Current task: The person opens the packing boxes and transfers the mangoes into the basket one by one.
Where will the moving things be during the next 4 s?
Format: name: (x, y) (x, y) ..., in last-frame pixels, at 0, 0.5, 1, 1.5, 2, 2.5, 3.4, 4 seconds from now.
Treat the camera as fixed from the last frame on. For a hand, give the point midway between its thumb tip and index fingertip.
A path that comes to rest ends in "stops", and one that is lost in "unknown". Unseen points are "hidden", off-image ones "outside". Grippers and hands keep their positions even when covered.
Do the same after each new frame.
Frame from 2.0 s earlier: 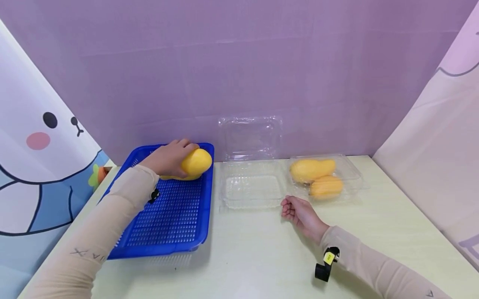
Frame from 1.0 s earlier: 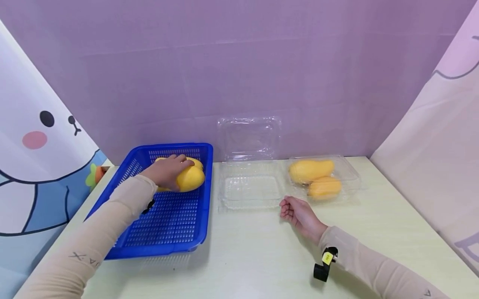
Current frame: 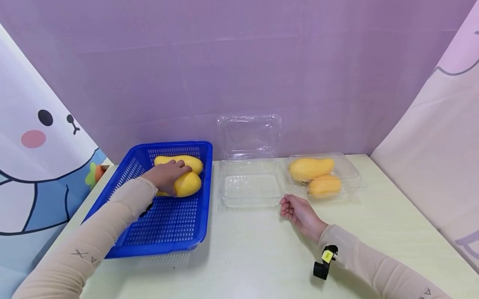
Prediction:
left hand: (182, 184) (183, 184) (181, 185) (181, 184) (182, 183) (180, 179) (180, 167) (188, 159)

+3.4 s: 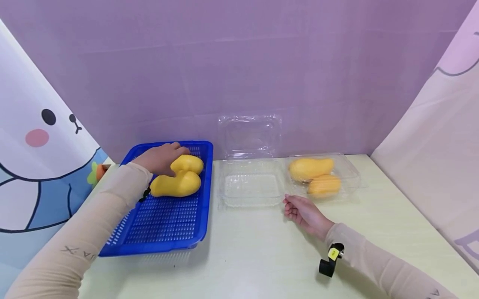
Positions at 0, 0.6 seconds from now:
left hand: (181, 166) (189, 158)

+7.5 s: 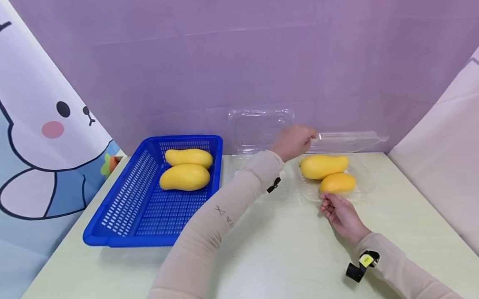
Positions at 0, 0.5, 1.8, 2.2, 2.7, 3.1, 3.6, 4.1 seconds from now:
clear plastic clamshell box: (339, 165) (338, 162) (333, 155) stops
left hand: (312, 140) (309, 134) (294, 139) (298, 139) (314, 153) (316, 161) stops

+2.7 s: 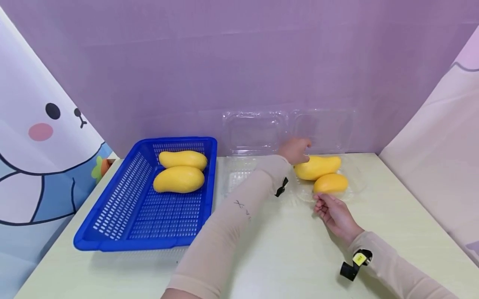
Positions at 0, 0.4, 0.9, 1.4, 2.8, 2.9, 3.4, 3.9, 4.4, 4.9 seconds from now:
large yellow mango: (317, 167) (319, 167) (321, 167) (322, 166) (323, 167) (323, 166) (325, 165) (324, 162) (322, 159) (317, 157)
left hand: (308, 154) (310, 162) (312, 164) (312, 165) (315, 166) (314, 167) (314, 166) (313, 164) (309, 161) (303, 158)

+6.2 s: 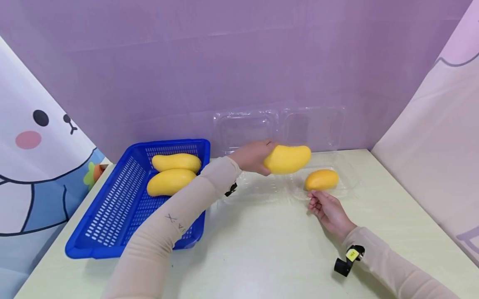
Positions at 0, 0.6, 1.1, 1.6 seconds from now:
large yellow mango: (287, 159) (276, 163) (270, 162) (253, 159)
left hand: (273, 157) (262, 162) (256, 161) (240, 158)

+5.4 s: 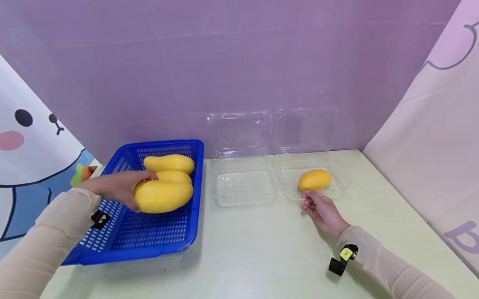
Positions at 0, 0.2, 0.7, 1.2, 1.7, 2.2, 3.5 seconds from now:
large yellow mango: (162, 196) (162, 199) (165, 203) (165, 207) stops
left hand: (148, 197) (147, 200) (149, 203) (149, 208) (147, 210) (148, 209) (171, 171)

